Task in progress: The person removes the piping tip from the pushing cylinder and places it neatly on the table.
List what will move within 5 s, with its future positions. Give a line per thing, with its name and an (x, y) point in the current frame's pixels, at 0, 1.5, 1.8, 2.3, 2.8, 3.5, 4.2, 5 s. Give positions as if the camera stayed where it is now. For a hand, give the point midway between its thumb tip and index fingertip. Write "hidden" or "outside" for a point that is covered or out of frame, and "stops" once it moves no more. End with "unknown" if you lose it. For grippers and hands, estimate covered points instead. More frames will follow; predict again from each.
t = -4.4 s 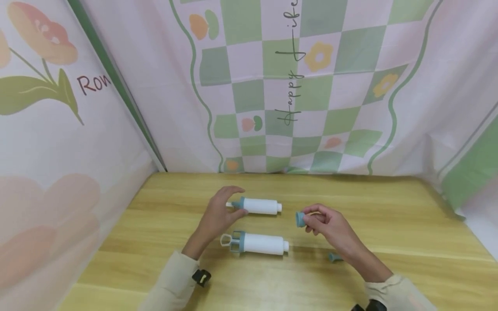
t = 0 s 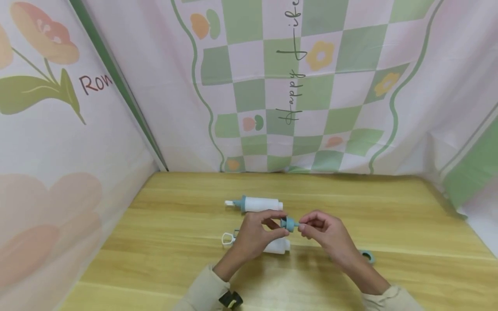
small teal screw ring: (289, 224) (291, 224) (291, 225) (292, 225) (296, 223) (313, 213) (325, 206) (339, 203)
slim teal piping tip: (296, 225) (286, 224) (286, 224) (285, 224) (288, 223) (292, 222) (300, 206) (305, 199)
left hand: (300, 223) (300, 225) (300, 225) (299, 223) (297, 224) (297, 225) (305, 211) (311, 202)
right hand: (310, 225) (304, 221) (303, 222) (305, 221) (308, 220) (324, 211) (337, 203) (348, 203)

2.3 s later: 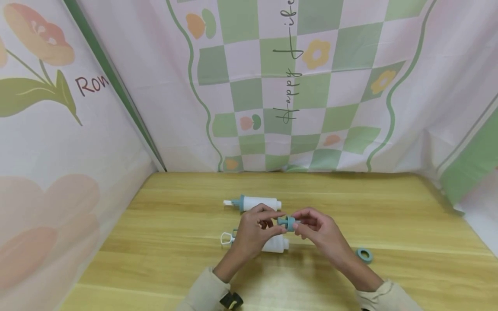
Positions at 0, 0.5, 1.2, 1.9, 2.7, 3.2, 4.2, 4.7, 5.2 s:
small teal screw ring: (290, 224) (293, 222) (311, 212) (323, 204) (337, 201) (341, 203) (341, 208) stops
slim teal piping tip: (283, 223) (286, 222) (290, 221) (298, 205) (303, 198) (317, 197) (320, 208) stops
left hand: (297, 221) (295, 223) (294, 224) (303, 210) (309, 201) (322, 199) (324, 211) stops
right hand: (302, 220) (306, 219) (322, 210) (335, 201) (346, 201) (351, 203) (349, 207) (349, 205) (355, 205)

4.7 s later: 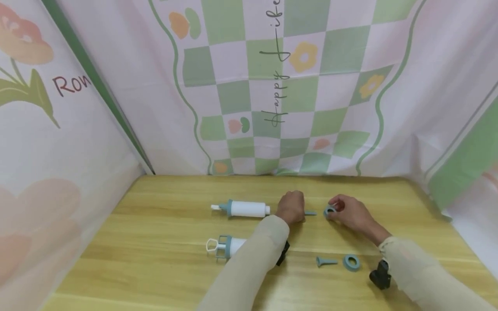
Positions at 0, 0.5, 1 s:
right hand: (338, 210) (344, 209) (352, 211)

